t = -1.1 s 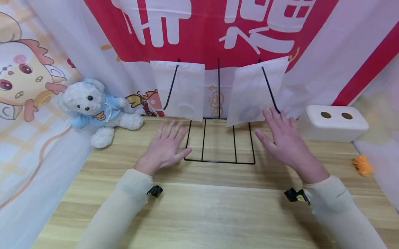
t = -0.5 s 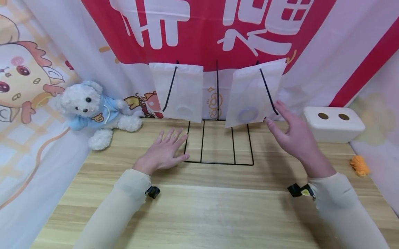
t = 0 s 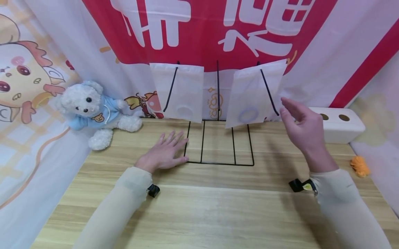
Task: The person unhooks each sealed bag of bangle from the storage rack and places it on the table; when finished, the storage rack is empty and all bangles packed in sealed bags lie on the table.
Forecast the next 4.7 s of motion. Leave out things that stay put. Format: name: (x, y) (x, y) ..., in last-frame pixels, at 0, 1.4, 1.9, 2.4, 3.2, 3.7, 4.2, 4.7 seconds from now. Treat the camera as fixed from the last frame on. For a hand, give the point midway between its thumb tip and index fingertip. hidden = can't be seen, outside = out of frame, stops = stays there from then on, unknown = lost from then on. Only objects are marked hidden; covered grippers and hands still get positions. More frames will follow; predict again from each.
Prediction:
right hand: (277, 103) (282, 83) (281, 73) (279, 71) (280, 74) (281, 73) (283, 73) (285, 75)

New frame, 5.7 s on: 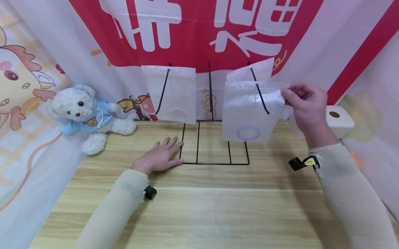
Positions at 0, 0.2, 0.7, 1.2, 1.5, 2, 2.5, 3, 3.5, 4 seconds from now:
sealed bag with lavender bangle: (251, 112) (252, 116) (254, 122) (256, 128) (257, 133) (260, 136) (264, 141) (284, 149) (306, 162) (311, 165)
right hand: (281, 86) (282, 90) (286, 98) (290, 104) (292, 108) (298, 114) (303, 119) (322, 126) (344, 141) (343, 144)

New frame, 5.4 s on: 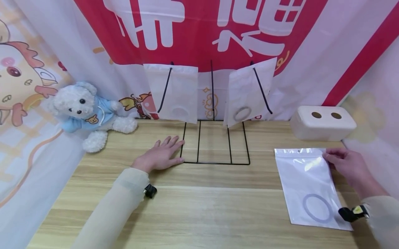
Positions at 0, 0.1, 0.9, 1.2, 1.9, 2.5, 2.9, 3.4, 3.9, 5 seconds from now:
right hand: (320, 152) (321, 153) (324, 156) (324, 157) (328, 156) (321, 132) (310, 114) (288, 92) (278, 78) (272, 65)

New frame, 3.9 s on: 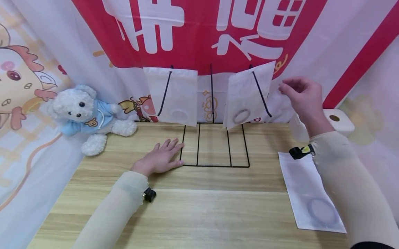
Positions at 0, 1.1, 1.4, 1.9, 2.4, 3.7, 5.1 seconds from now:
sealed bag with brown bangle: (249, 96) (249, 96) (249, 96) (248, 96) (248, 96) (248, 99) (252, 108)
right hand: (277, 81) (270, 68) (270, 68) (272, 69) (274, 70) (273, 74) (279, 83)

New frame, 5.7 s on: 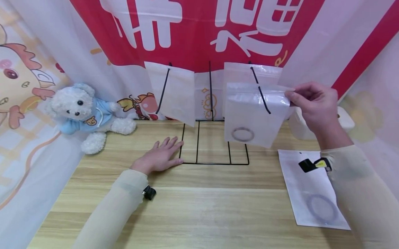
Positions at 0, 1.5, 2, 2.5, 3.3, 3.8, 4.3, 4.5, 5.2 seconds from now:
sealed bag with brown bangle: (254, 115) (259, 135) (261, 140) (266, 146) (276, 175) (271, 168) (264, 174) (264, 178) (264, 185)
right hand: (284, 90) (294, 110) (299, 115) (305, 124) (310, 153) (296, 143) (282, 144) (280, 147) (275, 153)

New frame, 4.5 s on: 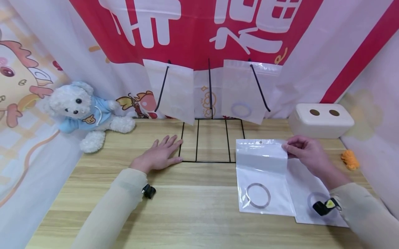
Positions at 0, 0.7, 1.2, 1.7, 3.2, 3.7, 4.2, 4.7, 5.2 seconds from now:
right hand: (279, 146) (274, 152) (273, 151) (272, 151) (277, 125) (276, 105) (279, 82) (274, 71) (272, 70)

